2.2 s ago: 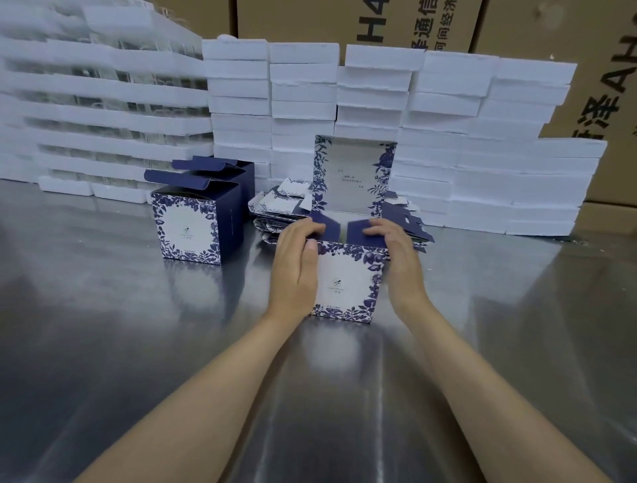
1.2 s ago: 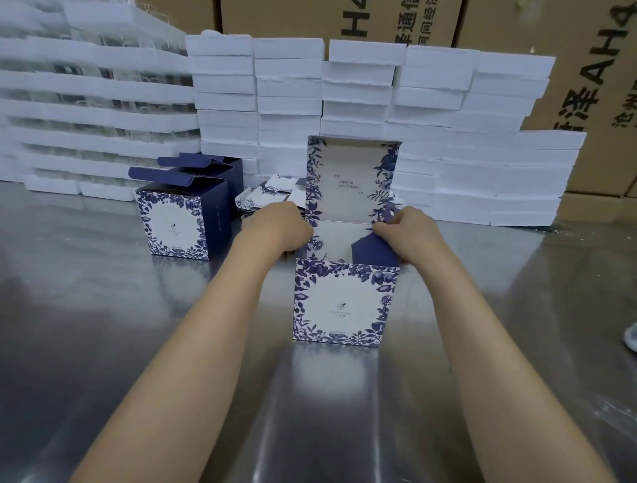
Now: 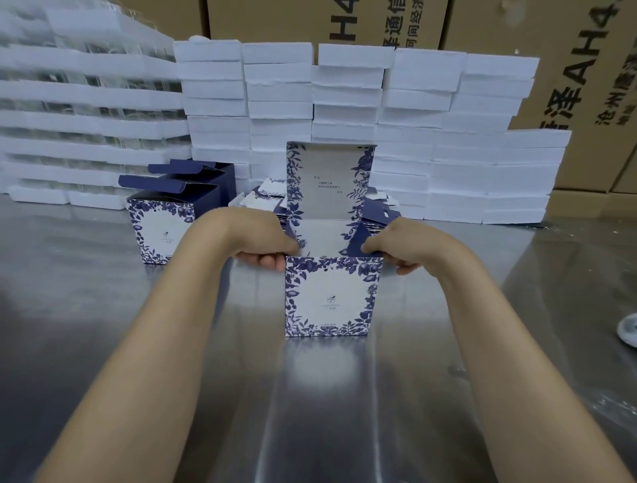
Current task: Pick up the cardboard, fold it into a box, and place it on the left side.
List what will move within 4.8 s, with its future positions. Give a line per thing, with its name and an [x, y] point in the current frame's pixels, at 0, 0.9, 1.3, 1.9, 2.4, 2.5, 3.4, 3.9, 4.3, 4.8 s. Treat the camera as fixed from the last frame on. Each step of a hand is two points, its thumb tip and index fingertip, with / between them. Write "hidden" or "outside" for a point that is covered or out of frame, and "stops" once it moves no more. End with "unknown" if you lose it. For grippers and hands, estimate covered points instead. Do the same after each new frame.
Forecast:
navy floral cardboard box: [330, 284] [335, 273] [335, 271] [334, 274] [338, 272] [339, 272] [313, 284] [304, 281] stops
left hand: [298, 250]/[277, 267] [329, 227]/[331, 220] [341, 240]/[335, 232] [337, 194]/[335, 199] [323, 183]/[324, 194] [328, 184]/[326, 200] [307, 224]/[287, 216] [307, 219]/[288, 225] [310, 221]/[287, 223] [319, 223]/[304, 223]
right hand: [362, 244]/[385, 251] [390, 236]/[357, 225] [343, 230]/[338, 229] [347, 204]/[347, 205] [375, 191]/[369, 199] [385, 183]/[375, 185] [343, 225]/[339, 226] [333, 248]/[338, 246] [330, 233]/[331, 227] [338, 241]/[331, 234]

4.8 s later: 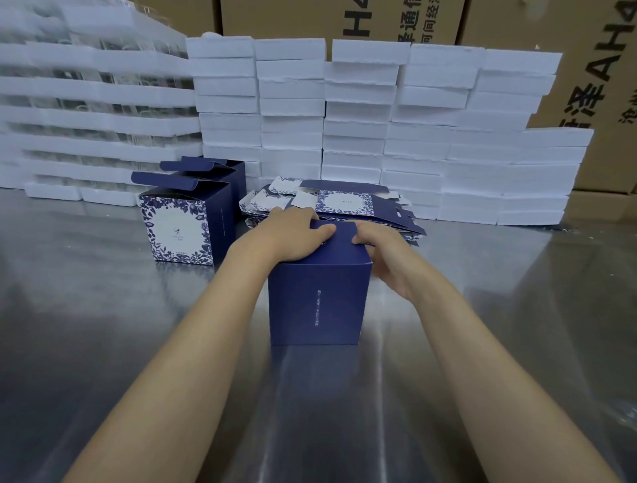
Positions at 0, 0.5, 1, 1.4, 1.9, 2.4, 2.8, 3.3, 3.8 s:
navy floral cardboard box: [318, 285] [319, 284] [322, 287] [313, 288] [336, 285] [332, 276] [325, 289] [327, 289] [330, 273]
left hand: [332, 223]/[316, 222] [333, 223]/[318, 222] [341, 222]/[331, 220] [306, 228]/[281, 237] [322, 222]/[325, 222] [316, 220]/[298, 233] [316, 220]/[314, 234] [336, 220]/[321, 241] [356, 231]/[324, 223]
right hand: [352, 241]/[344, 233] [352, 236]/[360, 240] [358, 230]/[349, 226] [356, 229]/[349, 238] [363, 238]/[357, 228] [374, 220]/[379, 226] [369, 253]/[371, 256] [346, 232]/[362, 230] [380, 220]/[374, 234]

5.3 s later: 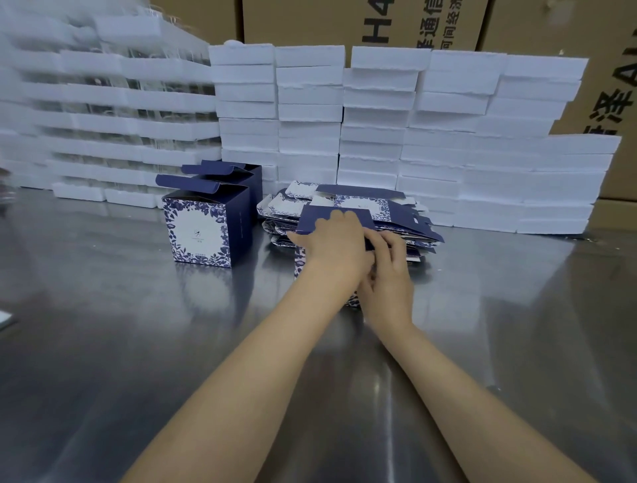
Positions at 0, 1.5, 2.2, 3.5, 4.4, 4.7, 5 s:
navy floral cardboard box: [333, 254] [320, 247] [324, 244] [236, 110] [234, 140] stops
left hand: [357, 246]/[344, 224] [354, 256]/[318, 215] [357, 268]/[313, 210] [260, 134]/[231, 90] [256, 137]/[223, 106] [333, 163]/[335, 149] [321, 276]/[330, 270]
right hand: [365, 268]/[362, 229] [355, 280]/[354, 233] [354, 277]/[353, 222] [329, 286]/[321, 270] [325, 279]/[319, 280] [332, 279]/[327, 285] [341, 291]/[332, 293]

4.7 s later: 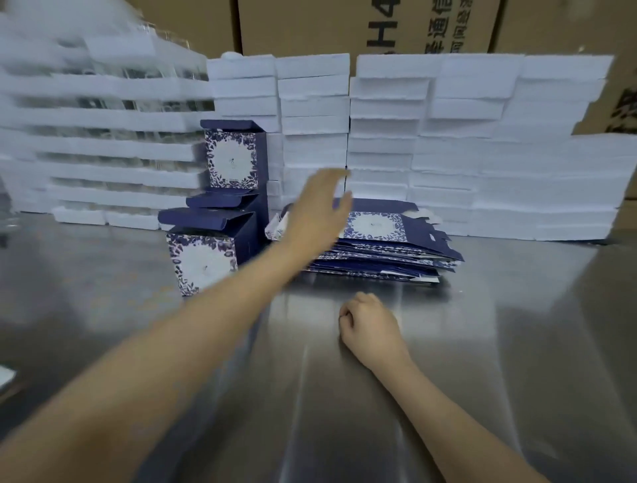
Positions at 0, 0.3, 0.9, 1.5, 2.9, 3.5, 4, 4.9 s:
navy floral cardboard box blank: [374, 225] [374, 225] [374, 225] [373, 224] [371, 259] [346, 259] [371, 281] [372, 289]
navy floral cardboard box: [211, 254] [211, 254] [211, 254] [211, 254] [195, 262] stops
left hand: [346, 190]/[346, 174] [337, 307]/[346, 299] [348, 317]/[364, 321] [280, 282]/[262, 259] [244, 298]/[209, 275] [242, 277]/[246, 261] [327, 283]/[345, 280] [319, 281]/[347, 291]
right hand: [348, 310]/[343, 314] [359, 324]/[350, 325] [390, 281]/[398, 246] [393, 272]/[389, 240] [430, 309]/[429, 283] [406, 308]/[407, 274] [425, 274]/[408, 255] [424, 276]/[385, 269]

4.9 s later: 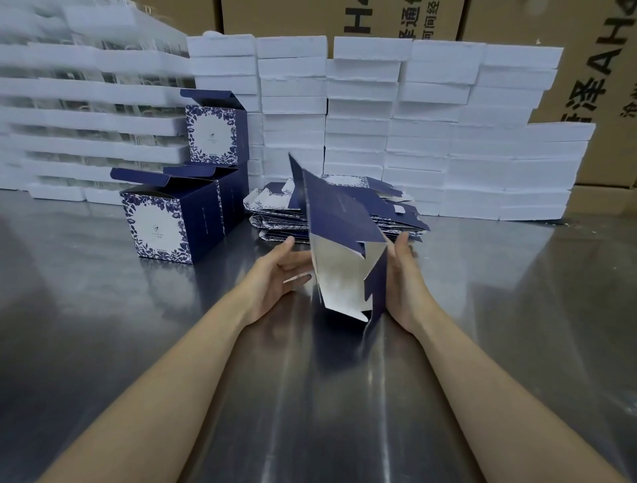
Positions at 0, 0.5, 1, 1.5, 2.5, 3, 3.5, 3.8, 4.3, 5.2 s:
navy floral cardboard box blank: [343, 249] [320, 250] [334, 258] [334, 241] [353, 220] [331, 237] [344, 236] [342, 238] [331, 235] [321, 228]
left hand: [292, 239]/[319, 251] [252, 217]/[284, 224] [287, 264]/[293, 256] [253, 225]/[285, 229] [313, 255]/[325, 265] [277, 246]/[278, 250] [288, 234]/[299, 249] [281, 229]/[294, 246] [265, 225]/[281, 239] [261, 225]/[294, 236]
right hand: [387, 229]/[355, 230] [349, 267]/[357, 244] [369, 267]/[374, 245] [394, 238]/[378, 246] [396, 233]/[376, 229] [331, 274]/[377, 222] [396, 235]/[381, 247] [396, 238]/[443, 208] [387, 243]/[383, 234] [354, 261]/[369, 222]

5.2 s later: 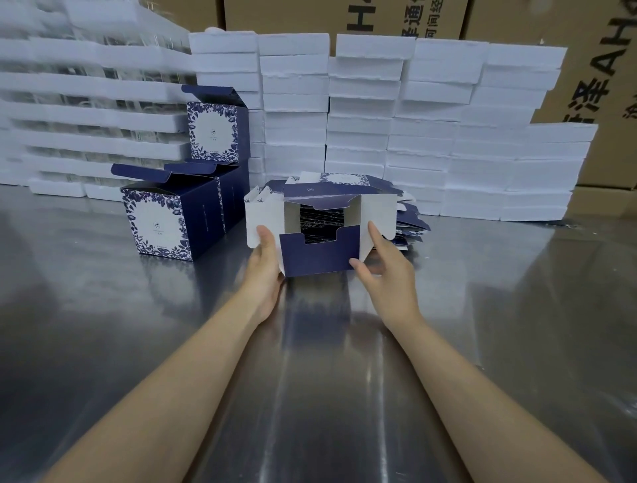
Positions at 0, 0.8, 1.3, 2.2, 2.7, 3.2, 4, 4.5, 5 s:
navy floral cardboard box blank: [321, 227] [322, 226] [336, 220] [352, 223] [353, 224] [346, 241] [343, 212] [344, 221] [350, 225]
left hand: [261, 223]/[294, 234] [297, 238]/[293, 232] [325, 257]/[317, 214] [326, 258]/[327, 225] [319, 254]/[333, 225] [327, 282]/[322, 260] [306, 249]/[295, 208] [333, 258]/[342, 213] [333, 261]/[356, 222]
right hand: [354, 260]/[370, 221] [358, 243]/[343, 222] [380, 211]/[351, 182] [401, 212]/[365, 191] [356, 231]/[366, 174] [345, 265]/[341, 219] [354, 248]/[380, 223] [347, 249]/[400, 213] [357, 244]/[403, 230]

